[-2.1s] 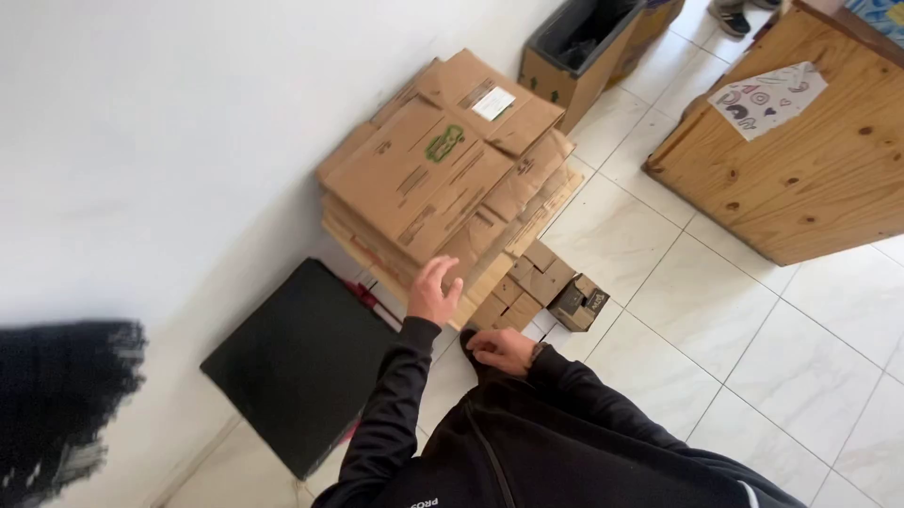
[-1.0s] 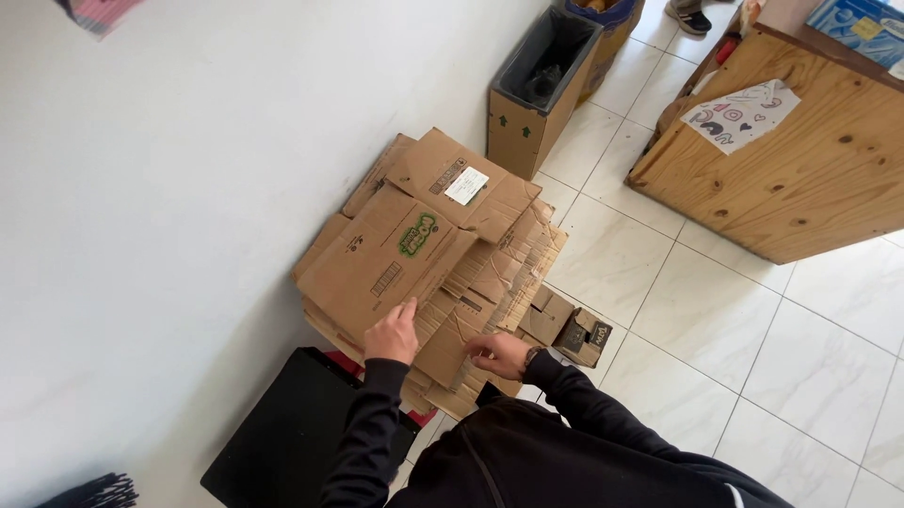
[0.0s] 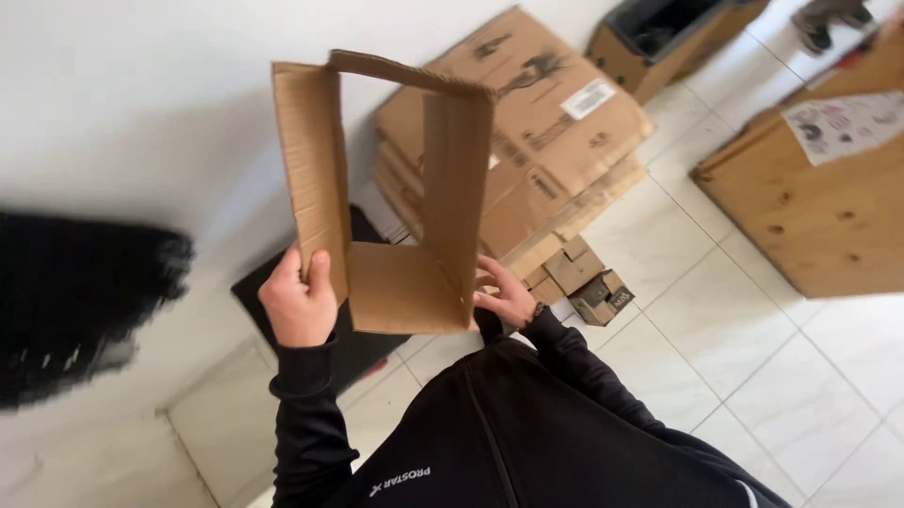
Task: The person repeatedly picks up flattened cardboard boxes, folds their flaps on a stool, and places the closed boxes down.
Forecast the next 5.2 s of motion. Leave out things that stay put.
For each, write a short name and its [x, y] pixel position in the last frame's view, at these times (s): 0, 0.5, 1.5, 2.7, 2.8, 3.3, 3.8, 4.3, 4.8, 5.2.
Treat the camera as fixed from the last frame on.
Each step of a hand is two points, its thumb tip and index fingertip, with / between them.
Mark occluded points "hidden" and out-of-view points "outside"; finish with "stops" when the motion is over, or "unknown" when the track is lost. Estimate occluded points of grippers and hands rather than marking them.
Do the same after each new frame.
small cardboard box with green logo: [388, 198] [324, 307] [301, 311] [311, 293] [314, 295] [326, 289] [325, 287] [335, 293] stops
left hand: [320, 253]/[311, 263] [270, 368]/[262, 357] [282, 361]/[273, 358] [320, 366]/[278, 343] [333, 361]/[303, 334] [336, 342]/[329, 325] [330, 313]/[323, 314] stops
right hand: [470, 296]/[468, 251] [389, 356]/[385, 303] [398, 381]/[346, 327] [345, 337]/[338, 287] [346, 338]/[340, 290] [295, 281]/[312, 242] [291, 265]/[300, 221] [311, 248]/[305, 223] [323, 245]/[301, 232] [325, 236]/[299, 241]

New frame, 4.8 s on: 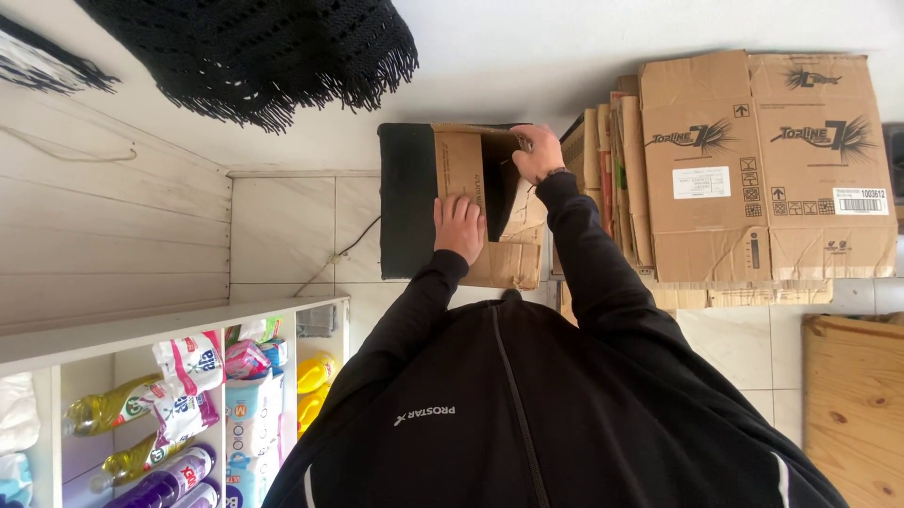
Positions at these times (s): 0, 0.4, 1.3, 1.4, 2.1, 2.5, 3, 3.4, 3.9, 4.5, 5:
small cardboard box with green logo: [489, 205] [491, 205] [495, 213] [495, 214] [503, 223] [500, 224] [494, 225] [498, 214] [496, 188] [477, 192] [470, 196]
left hand: [484, 216]/[476, 214] [487, 216]/[478, 215] [487, 220]/[481, 211] [487, 222]/[481, 212] [503, 177]/[501, 168] [492, 189]/[493, 188] [468, 195]/[439, 177] [474, 187]/[451, 163] [393, 223]/[414, 183] [451, 227]/[432, 222] [465, 255]/[438, 204]
right hand: [521, 154]/[510, 127] [529, 147]/[502, 134] [526, 150]/[493, 155] [529, 152]/[496, 160] [523, 167]/[498, 162] [536, 165]/[518, 154] [523, 187]/[545, 191] [529, 178]/[537, 197] [585, 192]/[550, 180] [494, 275]/[501, 225] [485, 283]/[485, 247]

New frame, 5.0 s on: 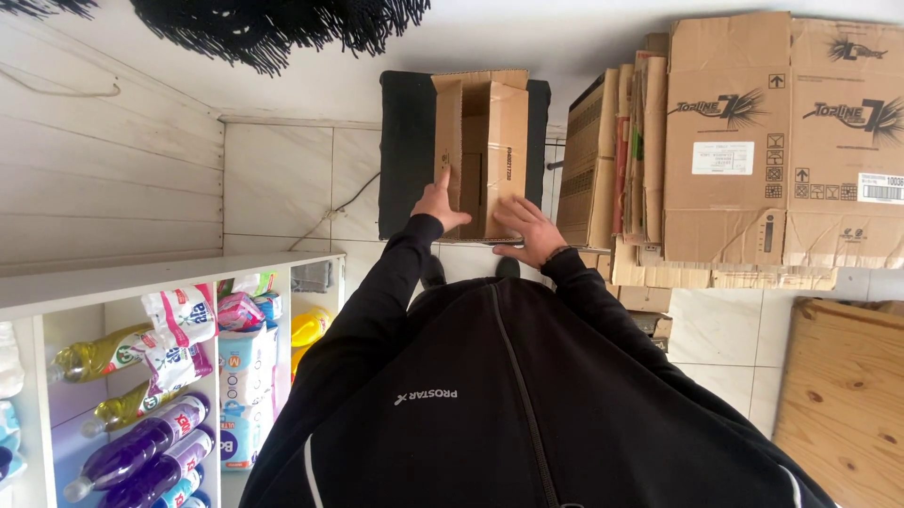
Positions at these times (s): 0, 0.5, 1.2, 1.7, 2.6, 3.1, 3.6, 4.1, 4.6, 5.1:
small cardboard box with green logo: [480, 158] [479, 157] [494, 165] [487, 162] [484, 165] [485, 166] [482, 168] [485, 175] stops
left hand: [470, 221]/[446, 166] [437, 218]/[429, 167] [456, 226]/[447, 177] [485, 225]/[466, 189] [459, 205]/[464, 191] [472, 187]/[467, 179] [461, 140]/[493, 87] [511, 104]/[515, 98] [501, 114]/[509, 108] [478, 110]/[476, 113]
right hand: [489, 251]/[492, 214] [495, 231]/[496, 216] [501, 223]/[524, 183] [494, 223]/[511, 182] [482, 135]/[511, 112] [500, 131]/[517, 97] [506, 139]/[519, 111] [509, 142]/[519, 114] [519, 140]/[527, 113] [521, 139]/[528, 111]

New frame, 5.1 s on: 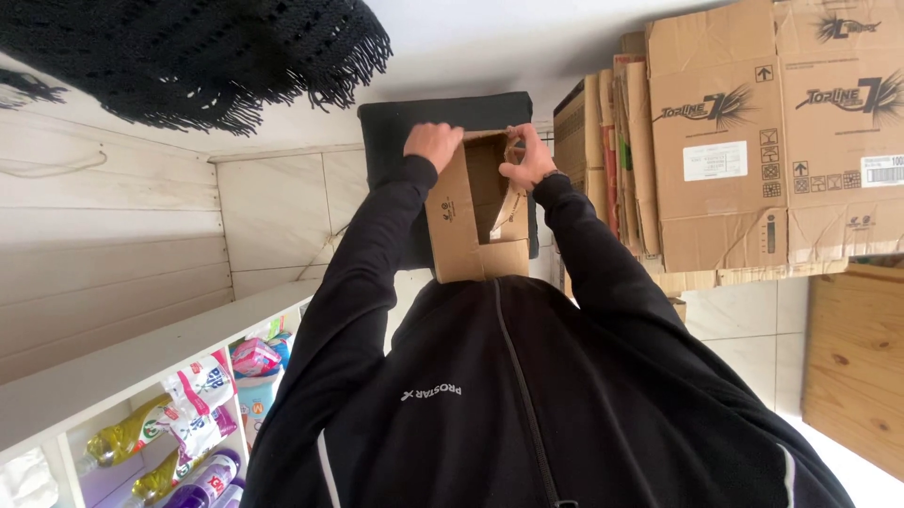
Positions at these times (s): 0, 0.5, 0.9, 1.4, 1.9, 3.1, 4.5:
small cardboard box with green logo: [476, 205] [476, 204] [476, 204] [478, 201] [480, 204] [529, 218] [699, 498]
left hand: [458, 136]/[457, 138] [452, 160]/[480, 147] [447, 190]/[474, 171] [441, 197]/[429, 162] [448, 204]/[435, 204] [490, 257]/[473, 215] [647, 493]/[669, 436]
right hand: [505, 163]/[509, 134] [507, 164]/[511, 134] [477, 170]/[500, 122] [476, 162]/[517, 171] [487, 212]/[507, 206] [597, 256]/[589, 210] outside

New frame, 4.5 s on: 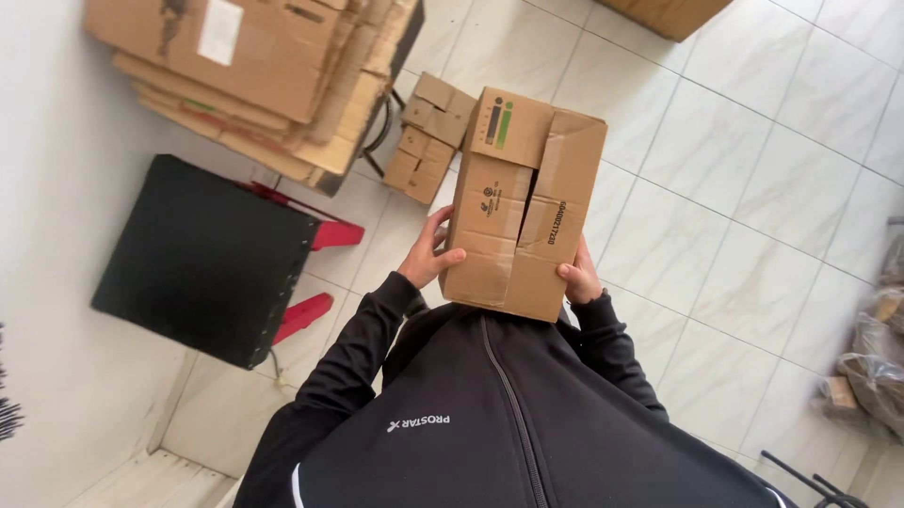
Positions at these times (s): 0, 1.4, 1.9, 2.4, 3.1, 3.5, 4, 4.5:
small cardboard box with green logo: [523, 205] [538, 195] [511, 204] [506, 205] [503, 208] [506, 193] stops
left hand: [472, 254]/[454, 202] [499, 221]/[483, 227] [500, 220]/[474, 231] [494, 221]/[472, 233] [486, 224]/[466, 238] [487, 231]/[470, 234] [543, 248]/[522, 229] [567, 265]/[562, 235]
right hand: [550, 268]/[558, 211] [568, 175]/[572, 160] [526, 189]/[532, 172] [522, 190]/[517, 164] [518, 189]/[516, 165] [542, 198]/[545, 176] [608, 225]/[583, 193] [616, 219]/[588, 202]

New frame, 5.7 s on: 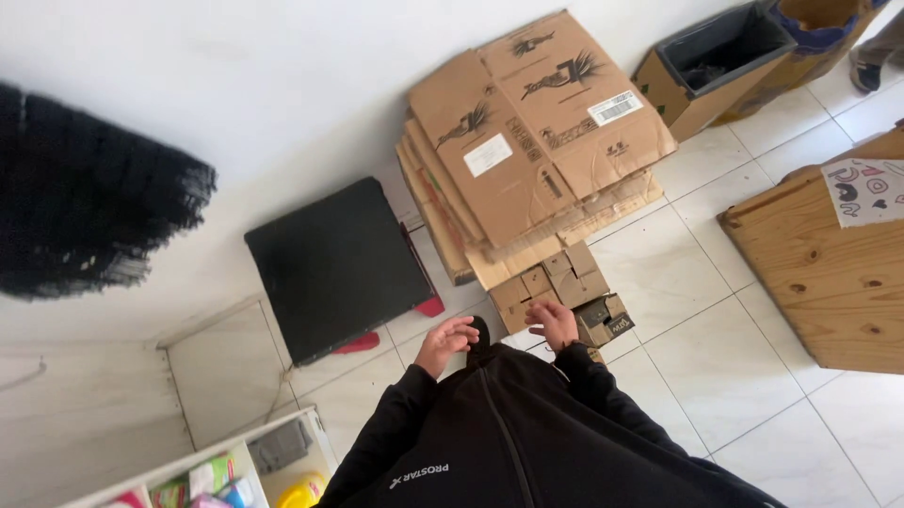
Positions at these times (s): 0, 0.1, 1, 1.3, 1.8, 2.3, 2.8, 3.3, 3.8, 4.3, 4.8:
large Topline cardboard box: [540, 130] [540, 130] [540, 130] [525, 145] [539, 132] [475, 161] [356, 231] [339, 251] [307, 239] [328, 235] [330, 238]
left hand: [468, 338]/[473, 318] [464, 308]/[469, 291] [496, 244]/[509, 204] [485, 233]/[488, 186] [422, 161]/[422, 148] [299, 204]/[306, 239] [124, 315]/[149, 340] [182, 327]/[196, 336] [201, 345]/[199, 346] [359, 310]/[350, 293] [212, 283]/[216, 317]
right hand: [534, 306]/[530, 304] [552, 272]/[540, 274] [527, 222]/[531, 219] [509, 211]/[510, 207] [613, 163]/[625, 160] [567, 127]/[574, 148] [403, 164]/[402, 161] [352, 184]/[356, 184] [336, 171]/[344, 158] [294, 266]/[301, 200] [325, 269]/[313, 227]

